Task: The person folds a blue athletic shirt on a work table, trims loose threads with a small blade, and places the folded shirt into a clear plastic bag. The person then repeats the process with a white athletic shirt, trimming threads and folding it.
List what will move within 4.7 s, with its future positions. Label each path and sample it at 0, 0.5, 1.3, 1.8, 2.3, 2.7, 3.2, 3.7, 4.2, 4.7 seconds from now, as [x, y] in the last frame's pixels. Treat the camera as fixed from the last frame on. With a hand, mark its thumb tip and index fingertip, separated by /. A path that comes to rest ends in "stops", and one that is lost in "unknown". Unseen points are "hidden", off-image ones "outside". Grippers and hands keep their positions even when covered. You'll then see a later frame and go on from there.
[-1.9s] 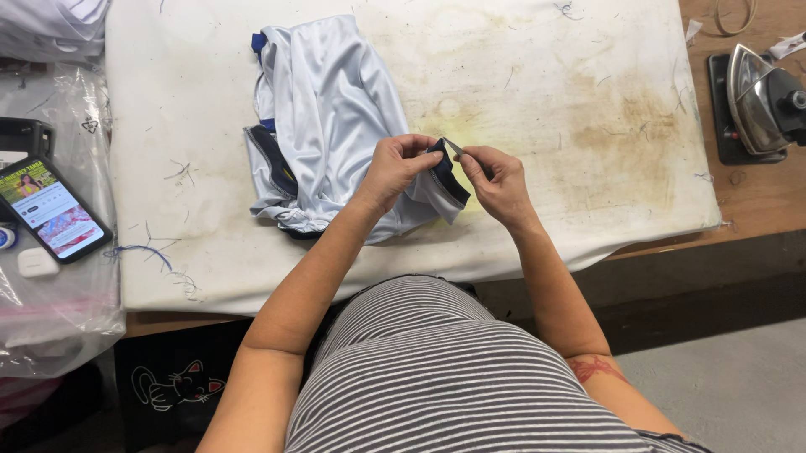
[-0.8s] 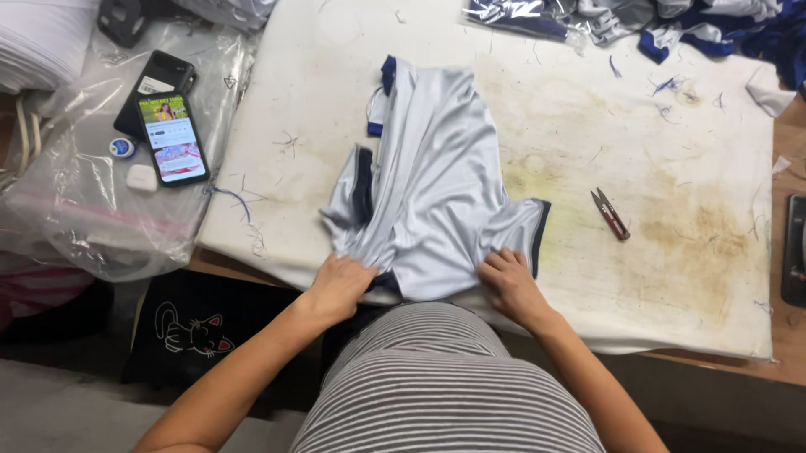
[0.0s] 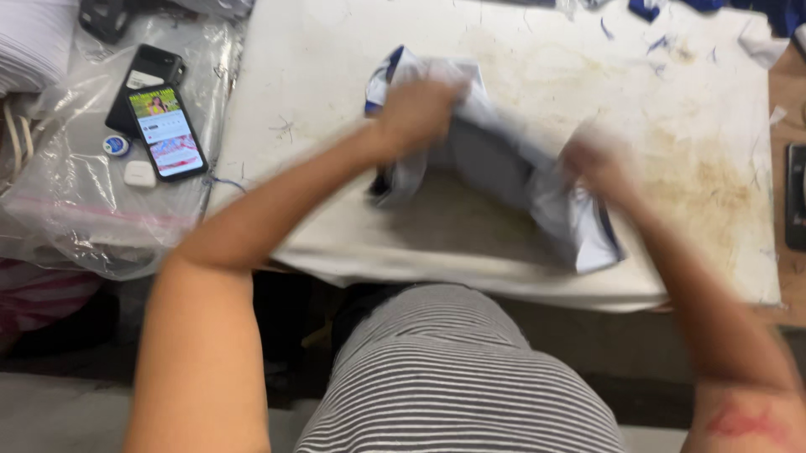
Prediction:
blue athletic shirt with white inner side: [491, 157] [510, 32] [412, 113] [471, 115] [481, 225] [513, 264] [475, 62] [580, 111] [449, 168] outside
left hand: [450, 115]/[482, 77] [390, 94]/[419, 45] [433, 183]/[424, 149] [462, 83]/[452, 46] [453, 148]/[497, 167] [461, 120]/[475, 155] [476, 94]/[461, 46] [356, 238]/[351, 186] [446, 90]/[483, 110] outside
right hand: [585, 170]/[574, 144] [578, 88]/[567, 83] [423, 173]/[431, 173] [521, 108]/[530, 89] [491, 213]/[471, 184] [542, 205]/[517, 188] [572, 71]/[547, 42] outside [472, 158]/[458, 158] outside

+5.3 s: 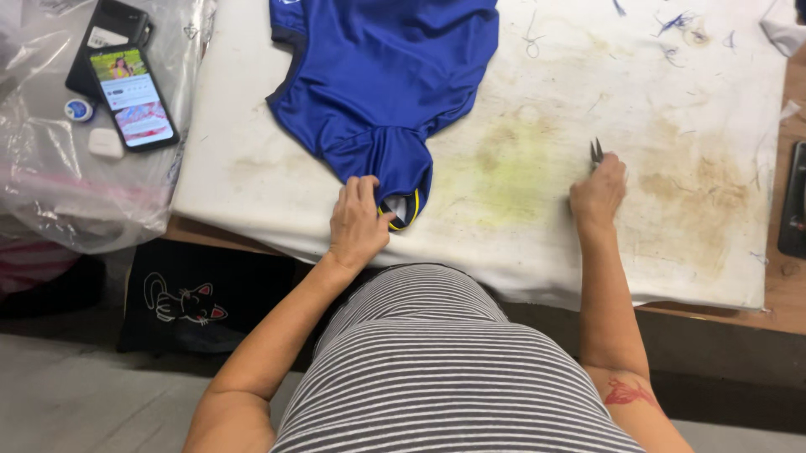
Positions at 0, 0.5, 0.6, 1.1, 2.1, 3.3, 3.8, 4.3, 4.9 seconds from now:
blue athletic shirt with white inner side: [384, 76] [389, 70] [391, 68] [393, 56] [541, 96] [525, 118] [527, 115] stops
red-handled thread snips: [597, 156] [460, 127] [467, 127] [495, 122] [519, 156] hidden hidden hidden hidden
left hand: [389, 212]/[377, 188] [366, 141]/[368, 135] [362, 133]/[363, 128] [392, 151]/[399, 144] [409, 190]/[412, 192] [445, 158]/[455, 146] [441, 176]/[447, 171] [436, 180]/[440, 183] [448, 174]/[450, 169]
right hand: [583, 166]/[588, 147] [432, 145]/[434, 145] [443, 140]/[447, 144] [472, 139]/[470, 150] [493, 161]/[504, 165] [469, 164]/[470, 160] [500, 146]/[475, 167] [470, 171]/[462, 185] [473, 155]/[473, 162]

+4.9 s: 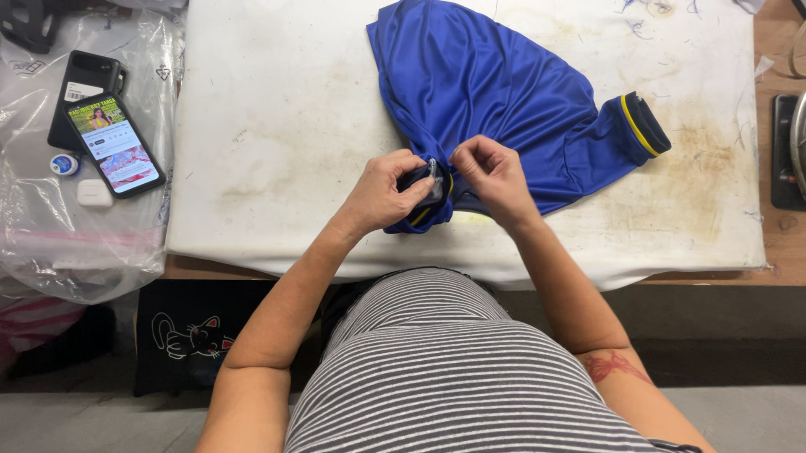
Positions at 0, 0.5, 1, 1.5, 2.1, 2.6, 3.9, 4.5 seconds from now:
red-handled thread snips: hidden [444, 171] [477, 140] [448, 162] [448, 163] [451, 159] [452, 163] [447, 166]
left hand: [430, 180]/[431, 174] [421, 174]/[420, 162] [430, 172]/[430, 177] [427, 167]/[429, 173] [429, 169]/[435, 171] [426, 168]/[432, 171] [431, 174]/[438, 179] [427, 173]/[432, 179]
right hand: [452, 158]/[454, 165] [438, 169]/[437, 168] [450, 135]/[450, 143] [445, 165]/[455, 168] [446, 166]/[457, 167] [447, 167]/[461, 161] [450, 166]/[461, 162] [444, 165]/[448, 170]

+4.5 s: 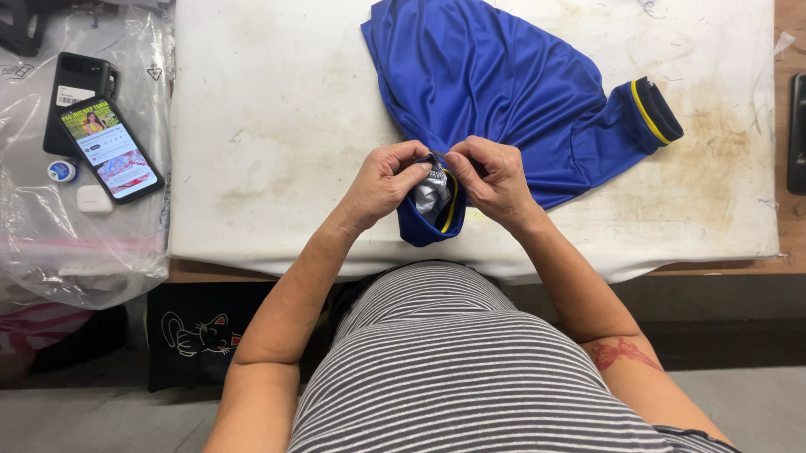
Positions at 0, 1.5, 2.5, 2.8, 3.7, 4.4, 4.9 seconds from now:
blue athletic shirt with white inner side: [494, 101] [401, 138] [369, 140] [369, 140] [404, 151] outside [401, 58]
red-handled thread snips: [448, 159] [575, 116] hidden hidden [675, 114] stops
left hand: [428, 165]/[434, 171] [545, 128]/[544, 98] [463, 151]/[474, 123] [471, 149]/[471, 132] outside outside [313, 223]/[314, 198]
right hand: [446, 157]/[450, 161] [561, 117]/[566, 114] [504, 139]/[501, 150] [502, 145]/[502, 153] [527, 74]/[547, 51] outside [598, 125]/[600, 88]

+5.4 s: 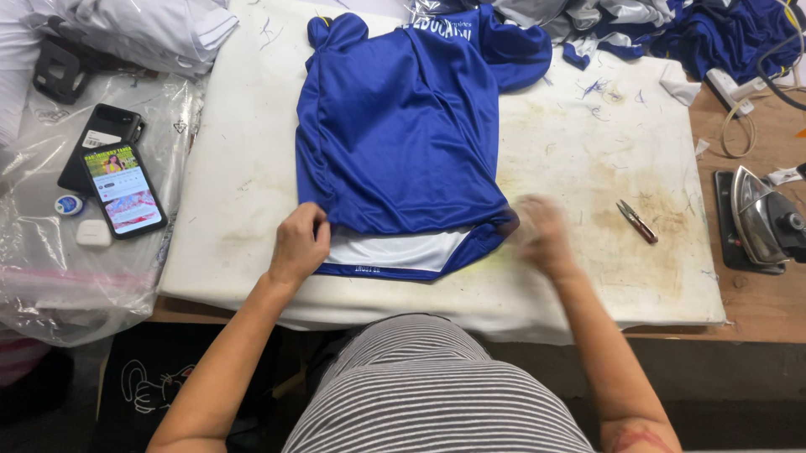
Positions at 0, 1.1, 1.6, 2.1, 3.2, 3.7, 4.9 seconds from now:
blue athletic shirt with white inner side: [405, 145] [445, 129] [483, 48] [486, 104] [439, 200] [444, 193] [427, 193]
red-handled thread snips: [637, 221] [637, 221] [637, 221] [637, 221] [637, 221] [548, 124] hidden
right hand: [518, 232]/[518, 212] [629, 168]/[607, 156] unknown

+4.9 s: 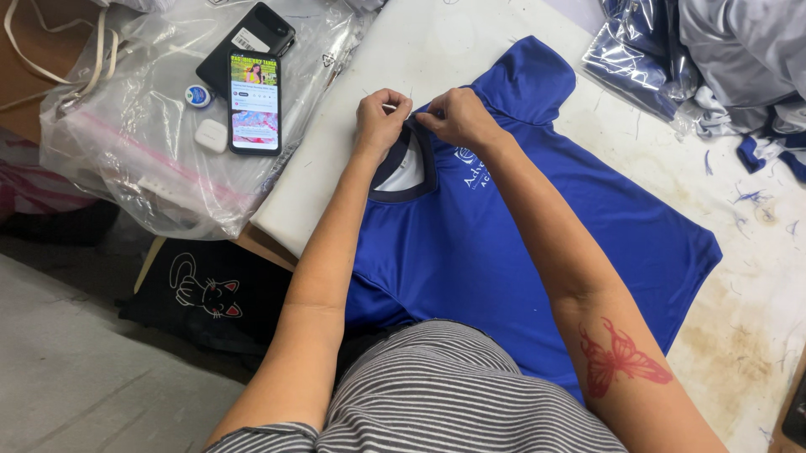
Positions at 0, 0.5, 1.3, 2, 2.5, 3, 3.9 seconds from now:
blue athletic shirt with white inner side: [504, 239] [507, 239] [507, 239] [611, 93] [531, 221] [576, 134] [535, 197]
red-handled thread snips: hidden [550, 164] [720, 393] stops
left hand: [416, 93]/[413, 98] [343, 164]/[331, 160] [389, 156]/[363, 138] outside [440, 37]/[455, 34] unknown
right hand: [402, 113]/[417, 110] [546, 171]/[560, 173] [726, 312]/[733, 330] outside outside outside [667, 336]/[672, 325]

